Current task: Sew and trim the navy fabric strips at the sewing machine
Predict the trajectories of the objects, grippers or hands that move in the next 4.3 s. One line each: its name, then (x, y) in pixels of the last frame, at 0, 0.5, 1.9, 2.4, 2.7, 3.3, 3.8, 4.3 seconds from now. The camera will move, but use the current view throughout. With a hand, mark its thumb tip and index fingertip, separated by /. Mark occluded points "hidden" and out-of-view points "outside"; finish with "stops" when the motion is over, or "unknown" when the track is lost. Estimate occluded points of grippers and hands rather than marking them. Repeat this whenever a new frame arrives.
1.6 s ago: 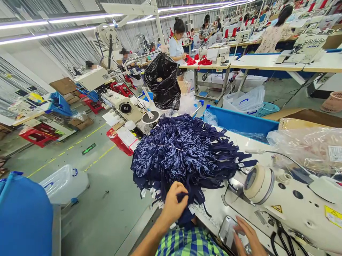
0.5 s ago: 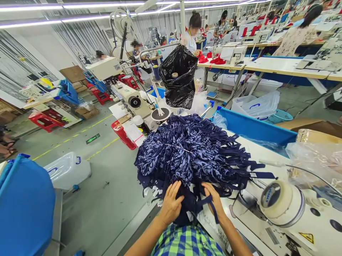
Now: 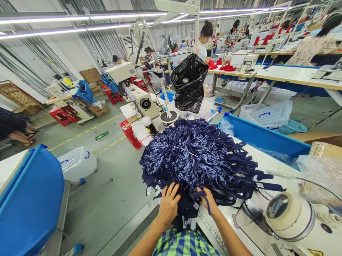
bundle of navy patterned garments: (195, 160) (195, 159) (191, 158) (189, 157) stops
navy fabric strap: (202, 195) (216, 213) (221, 198) (228, 197) (231, 202) (242, 216) stops
left hand: (174, 200)/(181, 199) (169, 196)/(177, 198) (181, 168)/(185, 171) (183, 170)/(187, 173) (184, 171)/(186, 173) (183, 170)/(186, 172) (185, 170)/(187, 172) (186, 169)/(188, 171)
right hand: (196, 186)/(196, 194) (211, 199)/(210, 208) (190, 215)/(182, 212) (202, 202)/(196, 203) (213, 193)/(212, 185) (206, 203)/(201, 197) (229, 190)/(229, 182) (233, 197)/(232, 190)

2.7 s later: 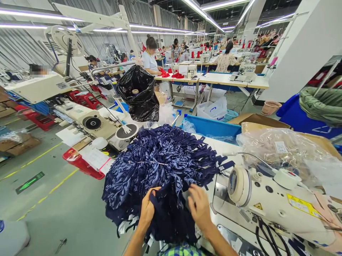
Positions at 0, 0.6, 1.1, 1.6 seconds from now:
navy fabric strap: (204, 203) (212, 214) stops
right hand: (191, 199)/(188, 191) (187, 213)/(182, 209) (203, 188)/(202, 180) (208, 193)/(206, 186)

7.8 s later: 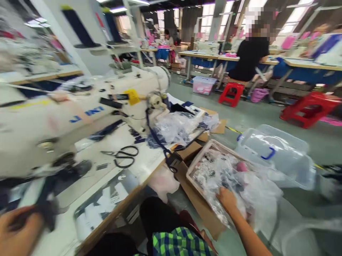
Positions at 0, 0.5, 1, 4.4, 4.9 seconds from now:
navy fabric strap: hidden (73, 210) (60, 218) (74, 204) (74, 204)

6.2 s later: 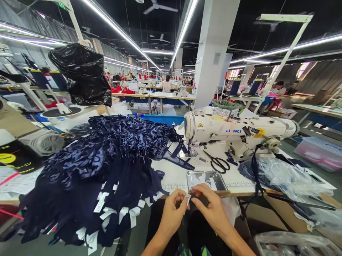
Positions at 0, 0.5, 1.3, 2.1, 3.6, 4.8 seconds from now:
navy fabric strap: (183, 164) (183, 164) (186, 163) (181, 158) (182, 162) (177, 164)
long white label: (186, 200) (193, 208) (213, 181) (180, 160) (181, 163) (177, 158)
small white label: (189, 198) (195, 206) (214, 176) (180, 152) (183, 160) (179, 157)
left hand: (190, 198)/(188, 202) (193, 207)/(192, 202) (182, 166)/(185, 169) (182, 155)/(180, 160) (184, 161)/(182, 164) (180, 157)/(178, 161)
right hand: (193, 198)/(191, 194) (197, 203)/(199, 209) (213, 178)/(214, 183) (185, 154)/(186, 158) (184, 157)/(185, 161) (167, 145)/(171, 140)

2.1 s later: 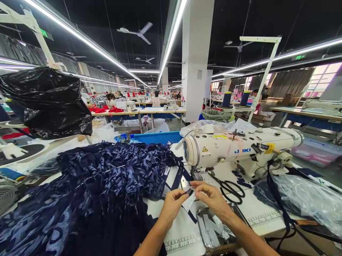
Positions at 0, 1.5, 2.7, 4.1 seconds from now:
navy fabric strap: (188, 193) (189, 199) (185, 206) (186, 207)
small white label: (187, 188) (193, 199) (188, 198) (189, 200)
left hand: (191, 194)/(189, 200) (195, 202)/(192, 207) (189, 200)/(187, 205) (190, 203)/(188, 206)
right hand: (195, 193)/(196, 197) (193, 194)/(194, 199) (167, 173)/(170, 165) unknown

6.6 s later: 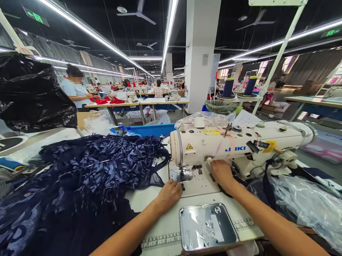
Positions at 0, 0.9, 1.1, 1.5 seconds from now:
right hand: (211, 165)/(207, 166) (192, 183)/(191, 186) (189, 181)/(189, 186) (187, 182)/(189, 187)

